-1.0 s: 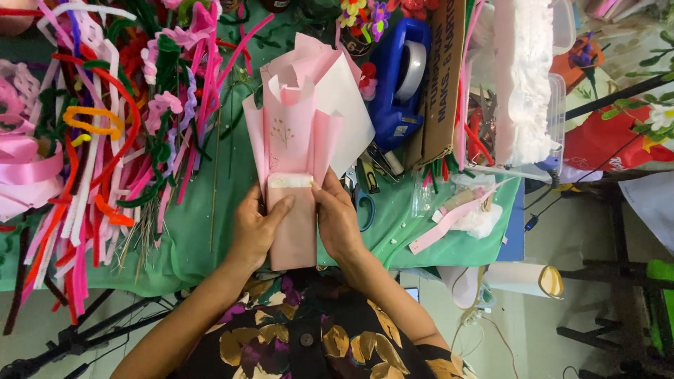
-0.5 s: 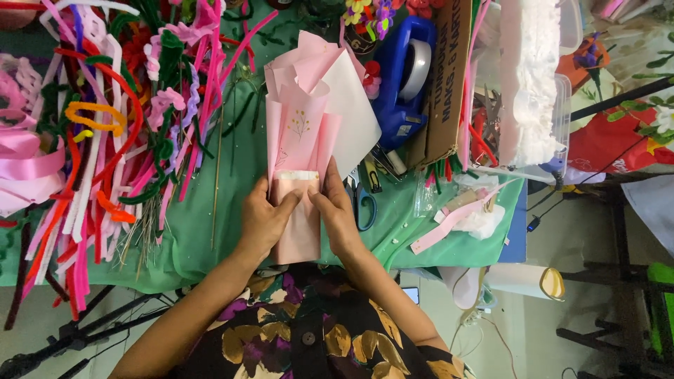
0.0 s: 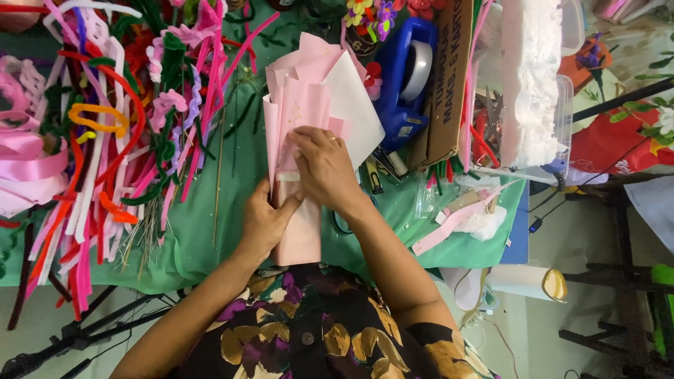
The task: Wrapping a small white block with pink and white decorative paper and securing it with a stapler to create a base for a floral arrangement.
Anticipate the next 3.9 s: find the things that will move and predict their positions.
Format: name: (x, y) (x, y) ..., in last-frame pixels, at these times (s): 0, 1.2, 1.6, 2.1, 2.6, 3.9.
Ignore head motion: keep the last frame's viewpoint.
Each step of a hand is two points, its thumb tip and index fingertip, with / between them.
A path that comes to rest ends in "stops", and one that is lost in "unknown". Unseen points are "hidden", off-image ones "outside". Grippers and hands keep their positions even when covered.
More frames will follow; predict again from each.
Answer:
left hand: (305, 194)/(289, 186) (306, 195)/(290, 183) (305, 197)/(281, 170) (306, 196)/(280, 168) (306, 197)/(289, 184) (305, 197)/(289, 183)
right hand: (298, 153)/(288, 138) (295, 146)/(280, 144) (293, 149)/(277, 152) (286, 102)/(274, 92) (344, 167)/(353, 156) (294, 124)/(281, 109)

